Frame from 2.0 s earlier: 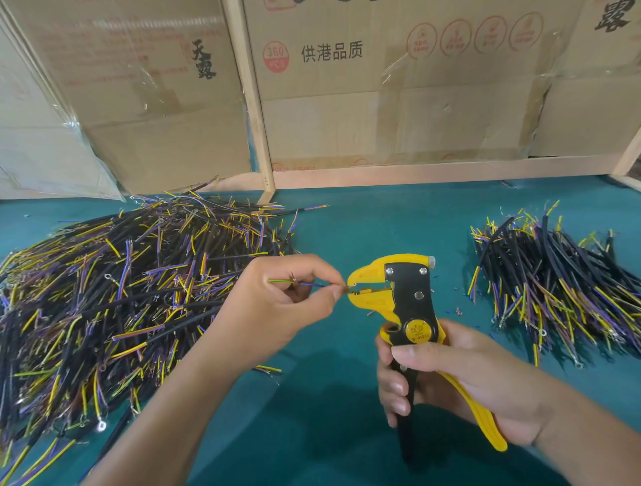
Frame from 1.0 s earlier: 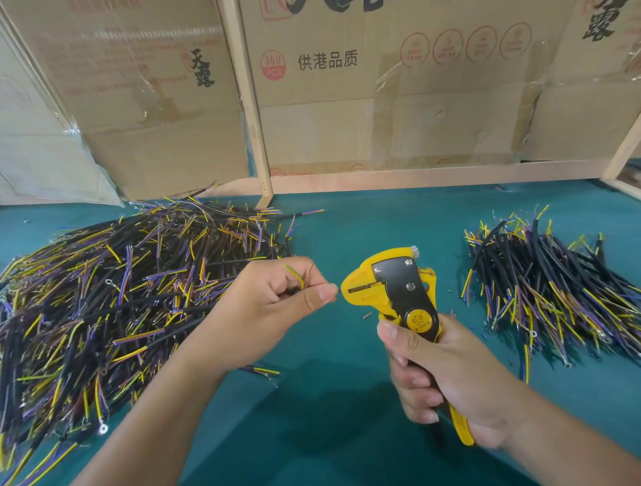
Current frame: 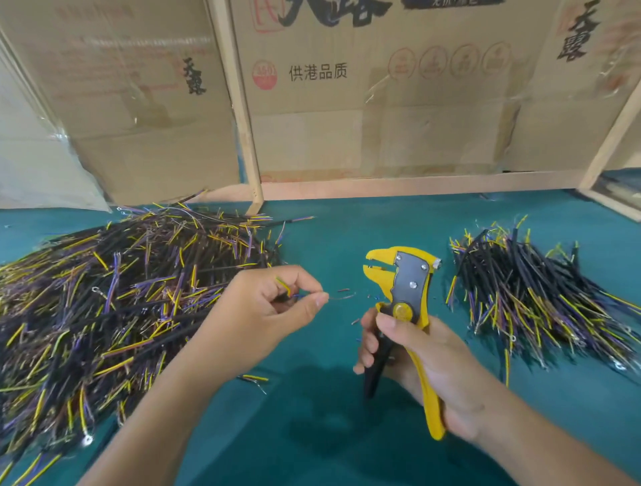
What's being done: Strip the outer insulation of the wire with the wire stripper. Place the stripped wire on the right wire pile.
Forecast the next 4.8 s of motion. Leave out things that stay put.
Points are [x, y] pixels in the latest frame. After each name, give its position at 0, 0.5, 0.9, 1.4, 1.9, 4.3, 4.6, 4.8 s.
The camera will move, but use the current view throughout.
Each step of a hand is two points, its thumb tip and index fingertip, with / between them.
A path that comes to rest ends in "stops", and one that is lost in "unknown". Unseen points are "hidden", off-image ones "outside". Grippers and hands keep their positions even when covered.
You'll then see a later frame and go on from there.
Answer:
yellow and black wire stripper: [403, 313] [413, 314] [414, 315] [415, 316] [419, 299] hidden [418, 316] [417, 303]
black wire with colored cores: [288, 293] [321, 310] [321, 310] [306, 302] [287, 284] hidden hidden hidden
left hand: [324, 297]/[316, 307] [357, 318]/[346, 326] [357, 319]/[346, 329] [348, 308]/[334, 318] [326, 279]/[325, 297] unknown
right hand: [371, 326]/[358, 331] [383, 315]/[376, 334] [384, 323]/[378, 338] [388, 327]/[379, 334] [396, 334]/[372, 317] unknown

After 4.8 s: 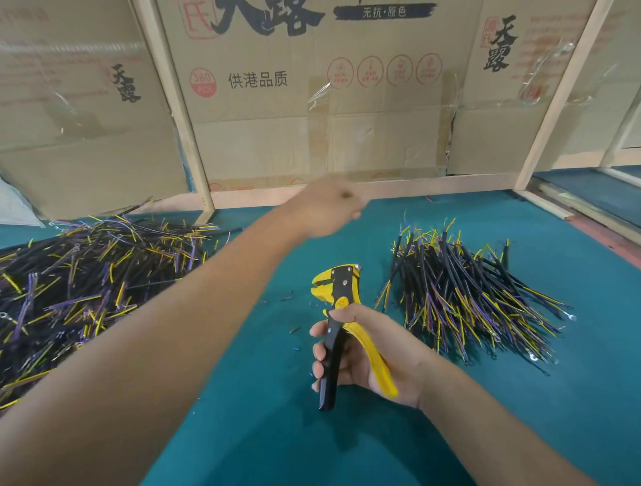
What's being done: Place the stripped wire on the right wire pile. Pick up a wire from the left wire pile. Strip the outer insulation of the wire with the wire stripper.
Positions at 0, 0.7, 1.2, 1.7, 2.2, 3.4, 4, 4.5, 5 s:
yellow and black wire stripper: [343, 309] [336, 307] [337, 307] [338, 307] [342, 306] [328, 302] [325, 305] stops
black wire with colored cores: hidden hidden hidden [215, 287] [250, 331] [223, 334] [231, 344] [232, 323] [232, 354]
left hand: [358, 204]/[350, 220] [180, 300]/[187, 292] [151, 293]/[152, 288] [213, 295]/[213, 298] [257, 324]/[251, 312] [233, 298]/[249, 307] [235, 298]/[233, 307] [239, 294]/[248, 302] [232, 295]/[237, 296]
right hand: [324, 318]/[313, 339] [319, 320]/[306, 340] [320, 320]/[306, 340] [320, 317]/[308, 339] [326, 316]/[311, 335] [310, 305]/[294, 318] [309, 308]/[292, 321] [309, 309]/[290, 324] [308, 310]/[291, 327]

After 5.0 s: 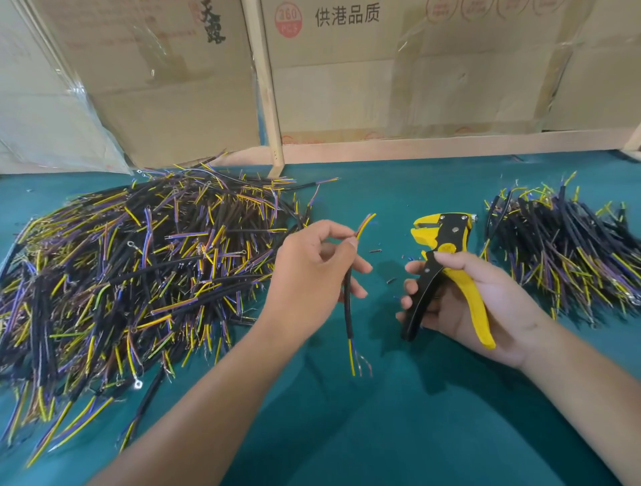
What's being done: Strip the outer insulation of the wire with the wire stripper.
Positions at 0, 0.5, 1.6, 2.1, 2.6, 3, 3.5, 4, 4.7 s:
yellow and black wire stripper: [446, 253] [456, 251] [456, 249] [455, 249] [453, 250] [454, 249] [445, 273] [446, 283] [449, 276]
black wire with colored cores: [348, 296] [340, 299] [350, 241] [371, 248] [373, 256] [371, 249] [363, 246] [350, 251] [355, 251]
left hand: [347, 237]/[354, 239] [323, 308]/[351, 309] [358, 246]/[373, 238] [368, 249]/[385, 245] [368, 253]/[393, 253] [382, 251]/[376, 258] [373, 245]/[377, 256] [369, 249]/[366, 262] [371, 250]/[373, 261]
right hand: [428, 257]/[404, 274] [440, 252]/[414, 267] [438, 254]/[409, 270] [436, 255]/[409, 271] [436, 256]/[409, 271] [435, 255]/[409, 272] [419, 287]/[401, 316] [414, 306]/[398, 323] [428, 287]/[437, 328]

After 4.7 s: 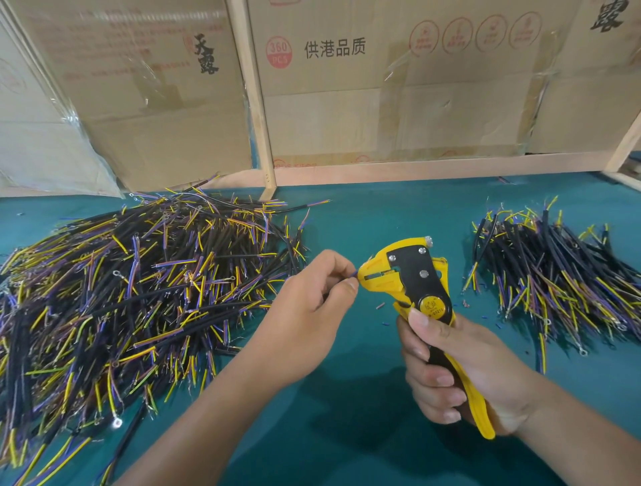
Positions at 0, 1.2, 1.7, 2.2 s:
yellow and black wire stripper: [432, 307] [435, 303] [432, 315] [427, 329]
black wire with colored cores: [340, 281] [311, 271] [330, 286] [331, 292]
left hand: [356, 280]/[358, 290] [325, 271]/[326, 285] [343, 293]/[339, 306] [348, 298]/[343, 313]
right hand: [410, 320]/[423, 359] [307, 483]/[316, 485] unknown

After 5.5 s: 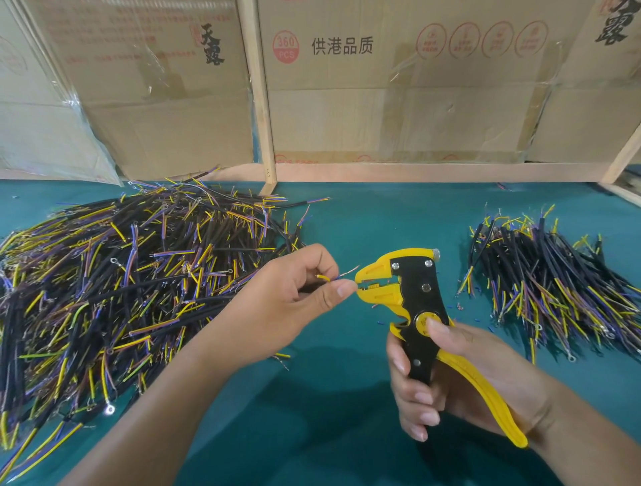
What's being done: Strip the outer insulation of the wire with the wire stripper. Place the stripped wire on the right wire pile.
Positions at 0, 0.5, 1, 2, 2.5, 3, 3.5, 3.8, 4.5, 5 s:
yellow and black wire stripper: hidden hidden [415, 325] [412, 329] [417, 323] [424, 321] [416, 323] [416, 323] [443, 285] [398, 341]
black wire with colored cores: [320, 283] [329, 273] [334, 278] [327, 300] [320, 295] [322, 299] [308, 283] [307, 281] [285, 258] [290, 269]
left hand: [352, 282]/[331, 292] [342, 277]/[342, 287] [336, 268]/[344, 294] [326, 274]/[328, 309] [312, 272]/[329, 302] [324, 279]/[327, 312] [311, 263]/[311, 295] [304, 258]/[309, 290] [304, 253]/[293, 274] [319, 268]/[297, 281]

